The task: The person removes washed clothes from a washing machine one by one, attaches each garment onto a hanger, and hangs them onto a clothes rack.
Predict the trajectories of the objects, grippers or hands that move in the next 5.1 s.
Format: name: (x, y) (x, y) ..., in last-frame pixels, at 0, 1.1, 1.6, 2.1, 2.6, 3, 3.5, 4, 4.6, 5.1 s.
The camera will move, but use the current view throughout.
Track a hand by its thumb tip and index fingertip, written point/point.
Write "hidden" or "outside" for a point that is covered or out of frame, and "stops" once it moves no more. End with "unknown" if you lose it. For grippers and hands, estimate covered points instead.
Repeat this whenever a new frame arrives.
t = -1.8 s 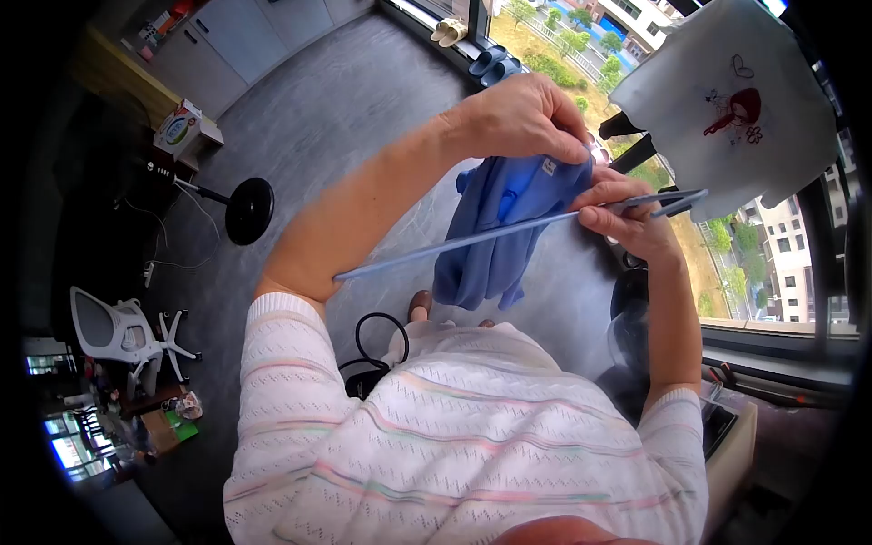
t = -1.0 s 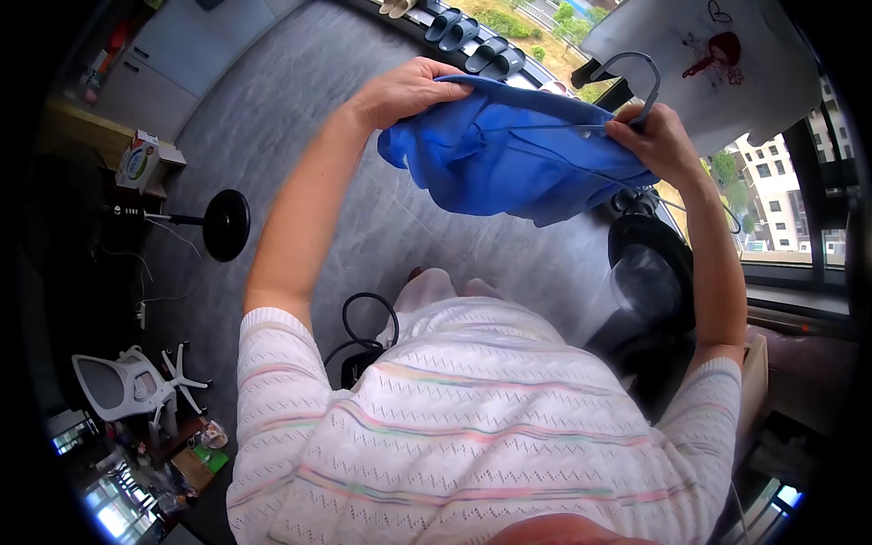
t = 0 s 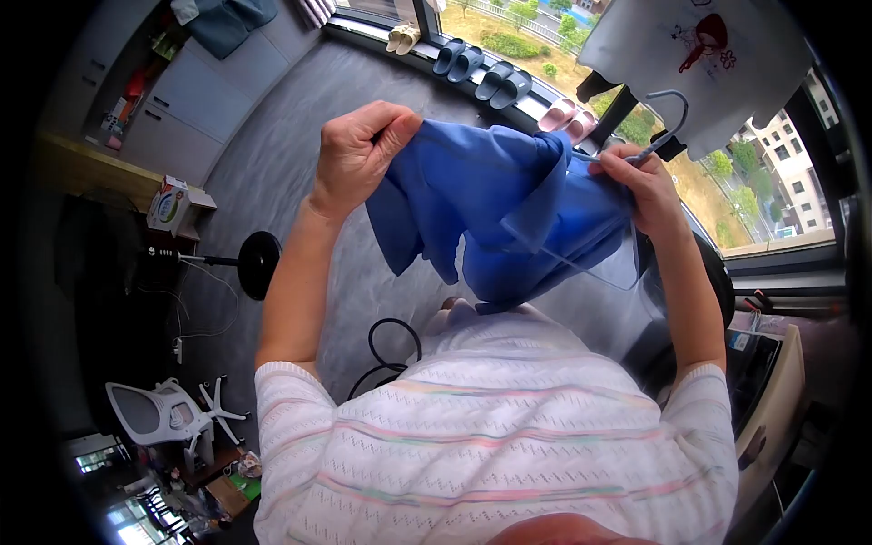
blue button-up shirt: (497, 211) (533, 166) (515, 154) (528, 111) (470, 102) (419, 123) (404, 122) (426, 130) (478, 130) (447, 110)
light blue hanger: (586, 191) (606, 143) (554, 85) (560, 30) (493, 22) (412, 36) (388, 47) (413, 61) (441, 53) (378, 17)
left hand: (419, 125)/(415, 121) (505, 53)/(474, 35) (392, 43)/(374, 38) (330, 65)/(321, 71) (314, 58)/(311, 58) (334, 39)/(327, 19) (321, 61)/(321, 47) (350, 63)/(347, 47) (425, 24)/(419, 21) outside
right hand: (608, 156)/(599, 164) (608, 163)/(605, 145) (624, 148)/(621, 142) (679, 92)/(676, 75) (644, 81)/(635, 88) (593, 72)/(588, 80) (552, 81)/(553, 88) (574, 98)/(575, 107) (594, 110)/(592, 113) (612, 127)/(604, 124)

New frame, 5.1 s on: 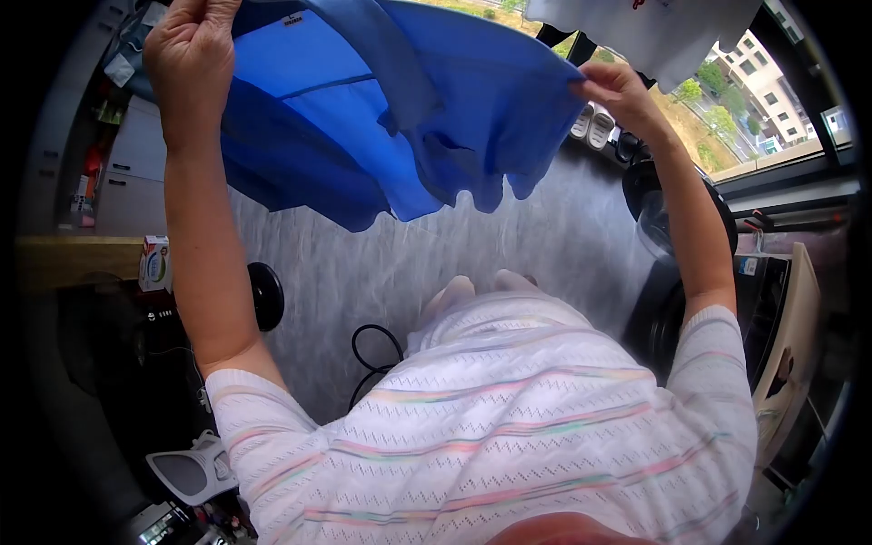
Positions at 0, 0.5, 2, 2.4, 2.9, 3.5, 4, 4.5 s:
blue button-up shirt: (395, 109) (344, 116) outside outside outside outside outside outside
light blue hanger: (293, 30) (257, 91) outside outside outside hidden hidden hidden
left hand: outside (158, 17)/(175, 25) outside outside unknown
right hand: (579, 82)/(570, 80) (563, 108)/(564, 108) outside outside outside unknown

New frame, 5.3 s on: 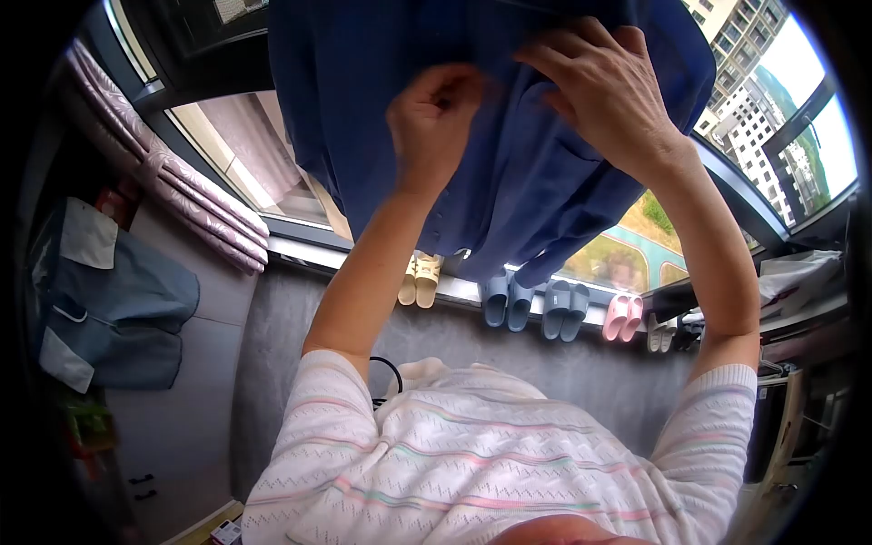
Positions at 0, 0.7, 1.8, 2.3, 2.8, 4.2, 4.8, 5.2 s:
blue button-up shirt: (490, 129) (484, 140) (481, 135) (486, 134) (483, 133) (478, 145) (472, 223) (463, 212)
left hand: (479, 84)/(474, 68) (506, 83)/(502, 61) (492, 70)/(494, 58) (487, 53)/(482, 42) (486, 61)/(484, 51) (490, 75)/(492, 67) (430, 239)/(421, 237) (375, 246)/(371, 245)
right hand: (555, 81)/(532, 58) (517, 50)/(520, 46) (492, 41)/(523, 40) (496, 37)/(525, 44) (499, 53)/(522, 47) (506, 58)/(535, 46) (563, 246)/(562, 235) (572, 242)/(572, 236)

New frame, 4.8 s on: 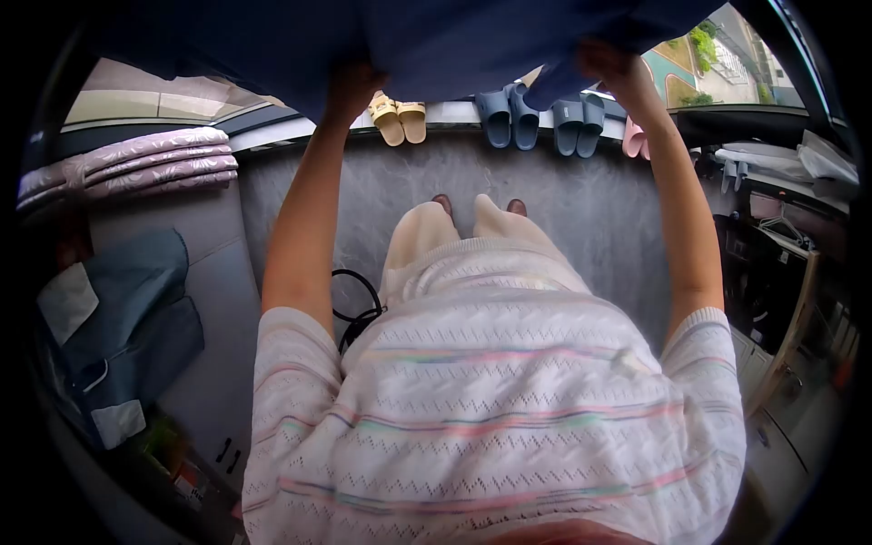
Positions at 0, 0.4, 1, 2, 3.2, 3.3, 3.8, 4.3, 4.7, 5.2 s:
blue button-up shirt: (443, 41) (427, 29) (415, 17) outside (410, 2) (408, 6) (358, 2) outside outside (369, 26)
left hand: (390, 76)/(379, 75) (325, 106)/(321, 107) (285, 105)/(272, 94) (83, 111)/(99, 79) (431, 56)/(423, 44) (426, 57)/(416, 55) (398, 105)/(384, 99) (525, 154)/(511, 132) (613, 65)/(593, 66) (666, 170)/(659, 167)
right hand: (584, 59)/(579, 44) (591, 53)/(589, 45) (590, 67)/(587, 50) (748, 47)/(737, 28) (575, 119)/(570, 103) (581, 112)/(578, 96) (567, 156)/(564, 151) (632, 347)/(631, 348) (633, 368)/(632, 369) (671, 360)/(668, 358)

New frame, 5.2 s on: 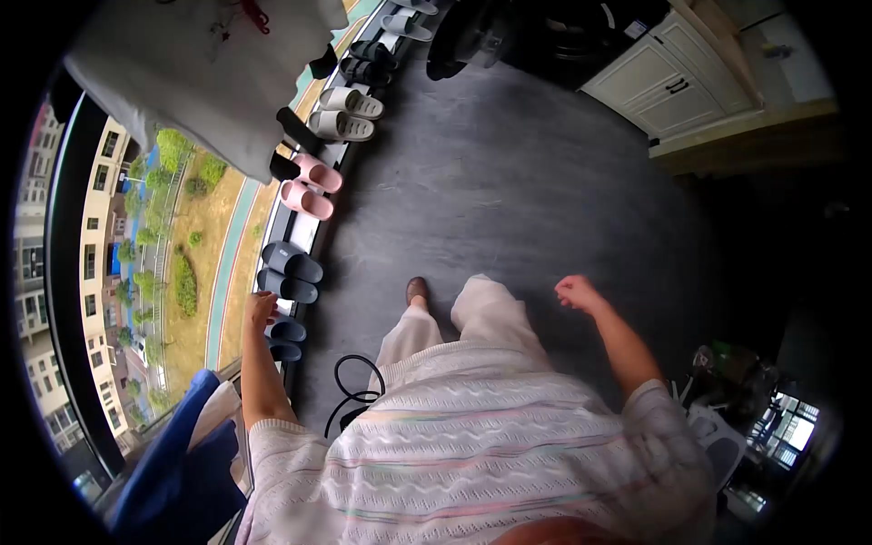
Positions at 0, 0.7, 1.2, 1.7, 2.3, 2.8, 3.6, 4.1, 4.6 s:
red and blue floral garment: hidden hidden hidden hidden hidden (540, 16) (612, 25) (665, 45) (679, 34)
left hand: (275, 295)/(277, 296) (521, 119)/(517, 117) (538, 94)/(534, 96) (566, 98)/(564, 101) (561, 70)/(558, 69) (558, 91)/(553, 93) (614, 15)/(618, 19) (654, 18)/(658, 25) (685, 16)/(684, 21)
right hand: (559, 289)/(557, 290) (637, 139)/(636, 143) (593, 52)/(592, 54) (557, 20)/(556, 20) (548, 11)/(548, 7) (553, 28)/(553, 26) (689, 160)/(686, 159) (698, 217)/(695, 220) (686, 71)/(682, 64)

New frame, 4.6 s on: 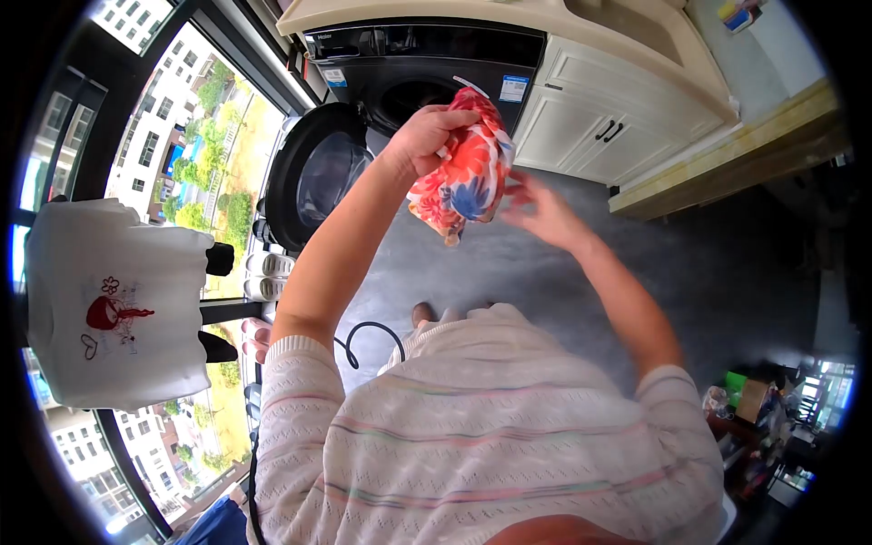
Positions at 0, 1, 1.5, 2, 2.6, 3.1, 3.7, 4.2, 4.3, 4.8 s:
red and blue floral garment: (463, 170) (498, 104) (413, 257) (479, 197) (502, 223) (436, 270) (458, 264) (510, 245) (524, 247) (712, 291)
left hand: (474, 113)/(481, 120) (390, 155)/(382, 147) (494, 183)/(481, 170) (433, 296)/(434, 274) (448, 191)/(460, 180) (475, 238)/(484, 216) (454, 228)/(453, 215) (449, 213)/(457, 206) (459, 212)/(464, 202) (707, 196)/(712, 162)
right hand: (515, 215)/(517, 192) (625, 174)/(626, 170) (481, 201)/(471, 186) (528, 133)/(497, 121) (621, 209)/(611, 194) (517, 230)/(510, 226) (505, 215)/(501, 219) (593, 224)/(587, 218) (618, 233)/(612, 225) (815, 290)/(817, 260)

